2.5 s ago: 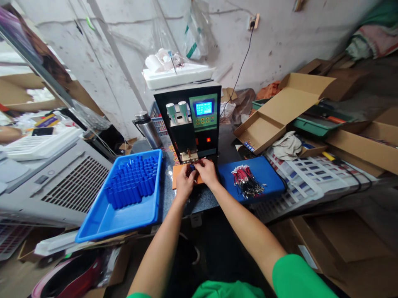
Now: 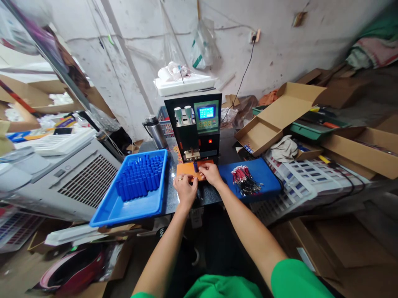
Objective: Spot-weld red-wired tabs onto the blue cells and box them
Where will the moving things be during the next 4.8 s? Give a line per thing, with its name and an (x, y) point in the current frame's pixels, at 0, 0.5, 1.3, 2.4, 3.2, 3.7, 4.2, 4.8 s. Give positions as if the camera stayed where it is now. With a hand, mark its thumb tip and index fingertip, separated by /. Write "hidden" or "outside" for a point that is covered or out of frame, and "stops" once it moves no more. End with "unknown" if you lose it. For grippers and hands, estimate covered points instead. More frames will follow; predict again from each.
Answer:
red and black tabbed wire lead: (197, 175) (195, 174) (197, 174) (204, 167) (202, 168) (198, 164) stops
left hand: (195, 177)/(193, 179) (194, 174)/(195, 177) (197, 174)/(197, 176) (198, 176)/(200, 168) (199, 168)/(199, 167) stops
right hand: (198, 167)/(200, 169) (197, 170)/(199, 173) (197, 173)/(200, 175) (203, 161)/(205, 164) (203, 161)/(205, 165) (197, 159)/(199, 162) stops

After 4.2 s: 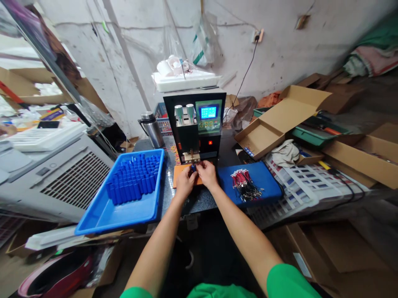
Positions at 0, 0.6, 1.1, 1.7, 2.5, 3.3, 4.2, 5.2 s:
blue cylindrical battery cell: (192, 169) (192, 170) (192, 170) (193, 170) (192, 169) (192, 170) (193, 171) (243, 142)
right hand: (196, 163)/(197, 166) (196, 164)/(196, 166) (195, 164)/(196, 166) (197, 164)/(197, 168) (195, 163)/(197, 168) (195, 163)/(197, 167) (197, 167)/(198, 169) (243, 140)/(242, 141)

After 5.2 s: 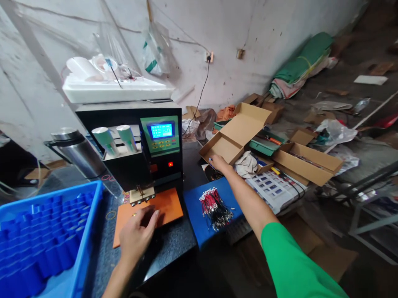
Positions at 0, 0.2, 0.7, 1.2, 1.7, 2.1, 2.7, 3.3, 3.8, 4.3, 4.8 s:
red and black tabbed wire lead: hidden hidden hidden hidden (204, 199) (208, 196) (179, 233) (152, 255) (128, 297) (155, 267) (162, 245)
left hand: (158, 211)/(154, 209) (158, 211)/(154, 209) (159, 212)/(156, 210) (157, 215)/(157, 211) (157, 215)/(157, 211) (157, 215)/(157, 210) (175, 243)/(177, 233) (145, 276)/(151, 266) outside outside/(32, 288) (104, 250)/(95, 239)
right hand: (210, 159)/(209, 159) (208, 159)/(209, 163) (212, 151)/(210, 152) (207, 191)/(206, 193) (204, 199)/(203, 199) (204, 187)/(207, 188) (181, 214)/(185, 212) (154, 250)/(156, 245) (130, 297)/(137, 292) (147, 285)/(157, 280) (162, 253)/(168, 251)

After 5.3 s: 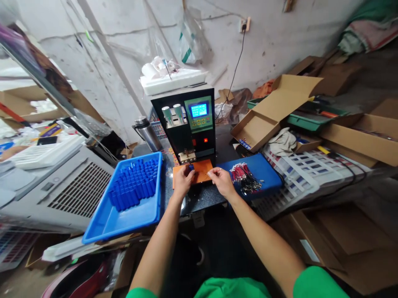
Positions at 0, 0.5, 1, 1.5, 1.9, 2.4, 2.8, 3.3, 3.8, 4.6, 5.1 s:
red and black tabbed wire lead: (208, 174) (195, 165) (193, 164) (193, 165) (193, 167) (194, 169) (194, 177) (194, 177) (194, 177) (198, 169) (197, 167)
left hand: (195, 170)/(194, 169) (196, 169)/(195, 166) (195, 169)/(194, 166) (194, 170)/(194, 166) (195, 170)/(194, 166) (195, 170)/(195, 167) (189, 175)/(189, 173) (192, 181)/(194, 182) (192, 179)/(194, 179) (196, 172)/(195, 171) (195, 170)/(194, 170)
right hand: (208, 172)/(209, 174) (197, 161)/(198, 164) (192, 163)/(192, 165) (192, 163)/(192, 166) (193, 163)/(193, 166) (195, 167)/(198, 171) (196, 167)/(201, 173) (196, 167)/(200, 172) (194, 175)/(196, 176) (199, 165)/(203, 169) (197, 162)/(200, 166)

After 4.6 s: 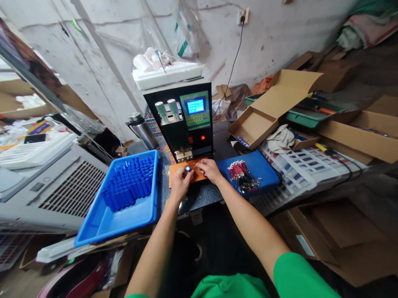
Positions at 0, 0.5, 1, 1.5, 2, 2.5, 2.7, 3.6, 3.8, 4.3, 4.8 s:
blue cylindrical battery cell: (188, 171) (188, 168) (187, 167) (187, 167) (187, 168) (188, 168) (189, 168) (235, 128) (239, 126) (236, 134) hidden
right hand: (195, 163)/(200, 168) (193, 160)/(196, 165) (190, 161)/(190, 166) (189, 161)/(190, 165) (189, 161)/(190, 166) (191, 159)/(192, 166) (194, 163)/(194, 168) (233, 128)/(232, 126) (238, 126)/(236, 126) (235, 127)/(236, 132) (229, 150)/(228, 152)

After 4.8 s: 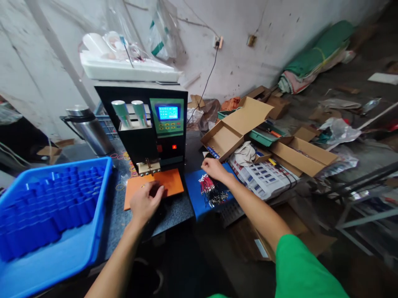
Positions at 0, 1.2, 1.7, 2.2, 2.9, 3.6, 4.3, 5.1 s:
red and black tabbed wire lead: hidden hidden (200, 181) (202, 182) (198, 180) (164, 210) (149, 219) (157, 226)
left hand: (162, 186)/(159, 185) (160, 189)/(160, 186) (160, 189)/(159, 186) (160, 189)/(159, 186) (162, 190)/(161, 186) (158, 216)/(161, 216) (150, 224)/(150, 230) (50, 254)/(50, 233)
right hand: (203, 165)/(202, 167) (202, 187)/(202, 185) (200, 182)/(201, 186) (203, 180)/(204, 183) (198, 174)/(199, 176) (166, 201)/(167, 203) (150, 222)/(153, 223) (152, 229)/(158, 228)

